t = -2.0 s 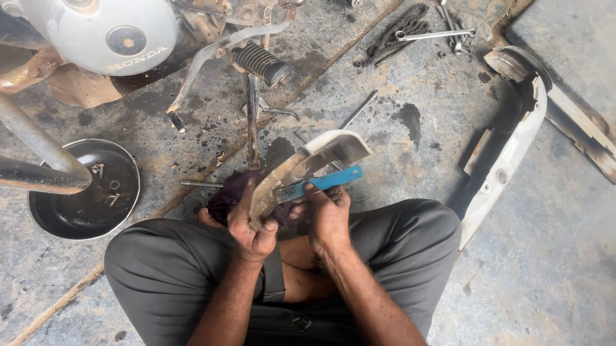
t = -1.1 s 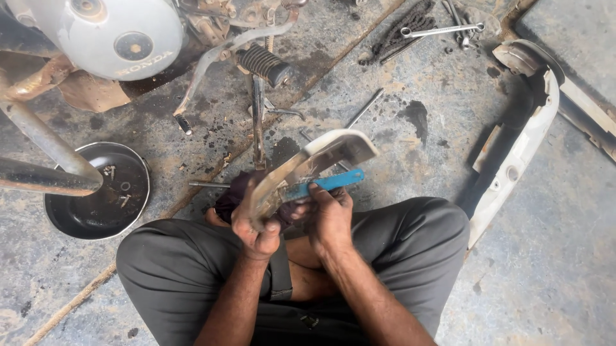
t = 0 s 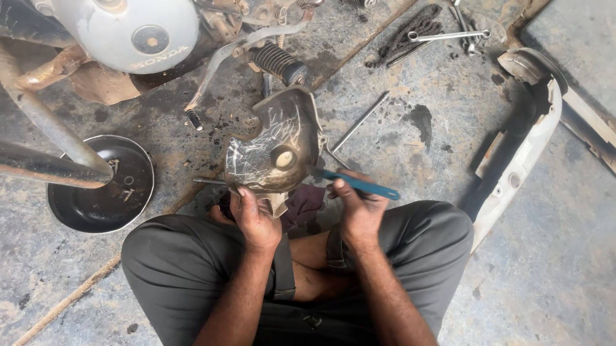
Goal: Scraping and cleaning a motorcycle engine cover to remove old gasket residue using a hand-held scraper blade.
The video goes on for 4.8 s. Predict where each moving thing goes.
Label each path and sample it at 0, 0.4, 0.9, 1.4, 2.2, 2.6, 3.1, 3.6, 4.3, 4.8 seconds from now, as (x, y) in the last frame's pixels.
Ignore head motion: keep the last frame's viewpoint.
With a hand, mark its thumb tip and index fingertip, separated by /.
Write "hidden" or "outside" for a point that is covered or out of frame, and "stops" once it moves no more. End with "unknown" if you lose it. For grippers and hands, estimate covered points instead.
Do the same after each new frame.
grimy metal engine cover: (276, 149) (301, 157) (309, 159) (313, 160) (307, 166) (316, 170) (314, 165) (281, 145) (306, 149) (305, 149)
blue scraper blade: (356, 184) (366, 173) (339, 174) (338, 176) (327, 188) (325, 187) (328, 191) (360, 181) (349, 150) (343, 150)
left hand: (239, 189)/(248, 164) (280, 208)/(258, 170) (287, 212)/(264, 175) (286, 216)/(264, 179) (279, 219)/(258, 178) (285, 225)/(265, 182) (277, 224)/(259, 178) (267, 185)/(242, 159) (298, 194)/(266, 167) (293, 192)/(264, 167)
right hand: (337, 183)/(339, 174) (354, 172)/(353, 169) (332, 173)/(332, 174) (328, 176)/(328, 179) (321, 184)/(319, 186) (325, 184)/(322, 186) (322, 188)/(319, 190) (343, 178)/(341, 179) (335, 152)/(336, 155) (328, 154)/(330, 154)

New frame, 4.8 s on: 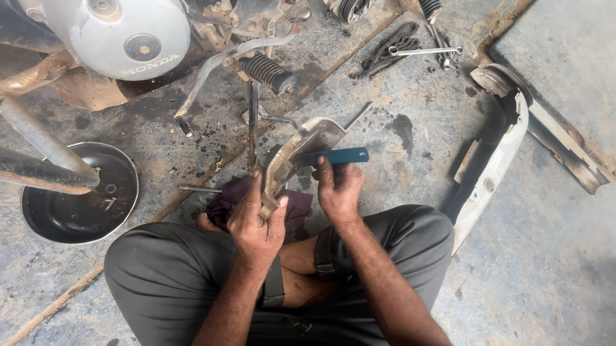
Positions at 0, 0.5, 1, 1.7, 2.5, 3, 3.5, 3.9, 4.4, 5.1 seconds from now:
grimy metal engine cover: (296, 156) (299, 161) (291, 154) (297, 156) (287, 151) (303, 170) (306, 156) (281, 154) (290, 163) (288, 172)
blue scraper blade: (332, 157) (318, 166) (332, 161) (316, 170) (343, 176) (348, 153) (357, 156) (341, 160) (349, 159) (348, 161)
left hand: (284, 198)/(256, 173) (283, 201)/(257, 177) (272, 196)/(245, 174) (272, 200)/(246, 176) (270, 188)/(242, 166) (290, 188)/(272, 159) (216, 188)/(245, 147) (268, 169)/(262, 157) (282, 184)/(268, 161) (286, 193)/(271, 169)
right hand: (318, 161)/(319, 160) (313, 166)/(313, 168) (318, 165)/(319, 167) (309, 169)/(309, 170) (333, 174)/(332, 178) (342, 153)/(342, 150) (352, 154)/(352, 156) (336, 161)/(336, 163) (343, 159)/(345, 160) (336, 164)/(338, 163)

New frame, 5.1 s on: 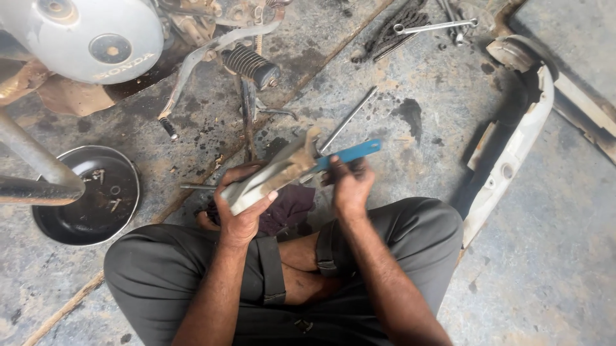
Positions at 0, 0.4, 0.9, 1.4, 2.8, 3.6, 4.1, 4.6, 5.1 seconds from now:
grimy metal engine cover: (275, 173) (277, 173) (272, 162) (269, 154) (269, 155) (268, 152) (260, 147) (267, 149) (285, 159)
blue scraper blade: (345, 156) (353, 155) (333, 160) (311, 173) (317, 169) (302, 183) (361, 164) (372, 170) (364, 153)
left hand: (274, 196)/(257, 171) (274, 196)/(257, 171) (265, 191)/(253, 174) (259, 181)/(243, 160) (253, 179)/(248, 162) (249, 182)/(253, 160) (238, 177)/(239, 159) (277, 176)/(265, 163) (271, 177)/(257, 159)
right hand: (331, 159)/(334, 158) (342, 155)/(345, 157) (325, 161)/(328, 164) (306, 169)/(307, 167) (299, 176)/(298, 174) (295, 179)/(296, 179) (340, 165)/(344, 156) (357, 162)/(358, 151) (357, 152)/(357, 149)

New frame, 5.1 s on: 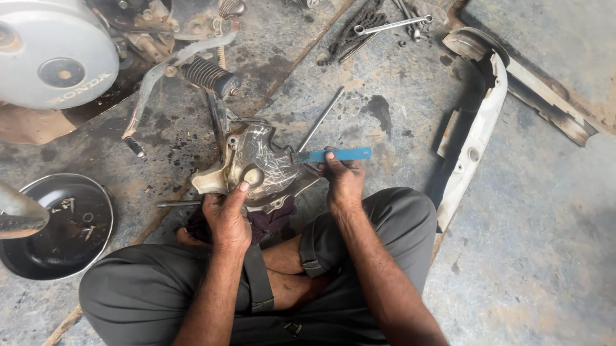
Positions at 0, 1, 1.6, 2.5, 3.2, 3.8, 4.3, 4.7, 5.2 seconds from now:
grimy metal engine cover: (258, 167) (276, 175) (263, 175) (252, 189) (255, 193) (243, 184) (245, 185) (247, 192) (255, 193)
blue scraper blade: (336, 155) (334, 161) (320, 165) (317, 164) (307, 172) (328, 170) (321, 180) (325, 180) (328, 174)
left hand: (245, 186)/(231, 170) (267, 199)/(252, 183) (259, 197)/(242, 182) (227, 186)/(218, 169) (233, 193)/(222, 176) (222, 197)/(193, 189) (232, 202)/(199, 194) (236, 205)/(224, 198) (244, 211)/(230, 203)
right hand: (329, 154)/(329, 151) (327, 159)/(328, 157) (315, 164)/(314, 161) (307, 170)/(306, 168) (299, 178)/(301, 179) (318, 171)/(320, 164) (311, 179)/(315, 174) (313, 177)/(317, 173) (315, 170)/(320, 167)

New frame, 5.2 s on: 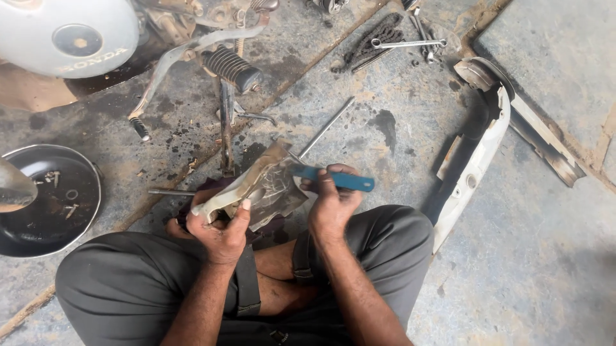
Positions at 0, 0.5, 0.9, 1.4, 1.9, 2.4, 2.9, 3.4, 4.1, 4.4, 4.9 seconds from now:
grimy metal engine cover: (260, 188) (250, 182) (256, 178) (255, 179) (248, 174) (240, 168) (237, 169) (231, 170) (252, 175) (247, 171) (244, 175)
blue scraper blade: (335, 178) (323, 181) (331, 171) (332, 173) (329, 174) (330, 168) (319, 176) (306, 171) (316, 171) (331, 160) (337, 140)
left hand: (247, 205)/(232, 195) (234, 201)/(211, 193) (245, 201)/(225, 189) (243, 203)/(223, 190) (236, 199)/(219, 192) (222, 195)/(201, 188) (215, 182)/(198, 171) (233, 186)/(216, 184) (252, 197)/(226, 185) (241, 193)/(223, 183) (241, 190)/(220, 174)
right hand: (322, 172)/(328, 170) (311, 174)/(316, 170) (315, 168)/(321, 165) (317, 164)/(323, 159) (315, 170)/(323, 166) (316, 164)/(324, 160) (299, 163)/(304, 163) (287, 164)/(291, 163) (296, 160)/(303, 159) (313, 152)/(321, 147) (334, 139)/(338, 126)

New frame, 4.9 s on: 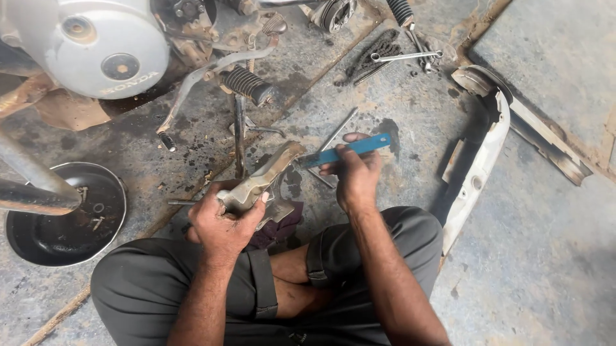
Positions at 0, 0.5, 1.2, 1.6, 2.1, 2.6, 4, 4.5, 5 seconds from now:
grimy metal engine cover: (264, 183) (273, 184) (268, 179) (268, 180) (266, 179) (246, 179) (253, 176) (248, 172) (247, 174)
blue scraper blade: (347, 150) (344, 149) (334, 161) (325, 157) (318, 166) (311, 179) (297, 177) (293, 178) (294, 171)
left hand: (261, 196)/(242, 182) (267, 202)/(251, 186) (265, 193)/(244, 182) (266, 195)/(249, 183) (263, 191)/(241, 185) (250, 181)/(232, 172) (261, 182)/(239, 180) (256, 181)/(236, 181) (254, 181)/(232, 178)
right hand: (344, 149)/(348, 137) (329, 150)/(335, 142) (320, 156)/(325, 152) (311, 160)/(312, 154) (301, 164)/(303, 161) (298, 174)/(303, 171) (288, 177)/(287, 171) (287, 179)/(284, 173) (283, 172)/(283, 166)

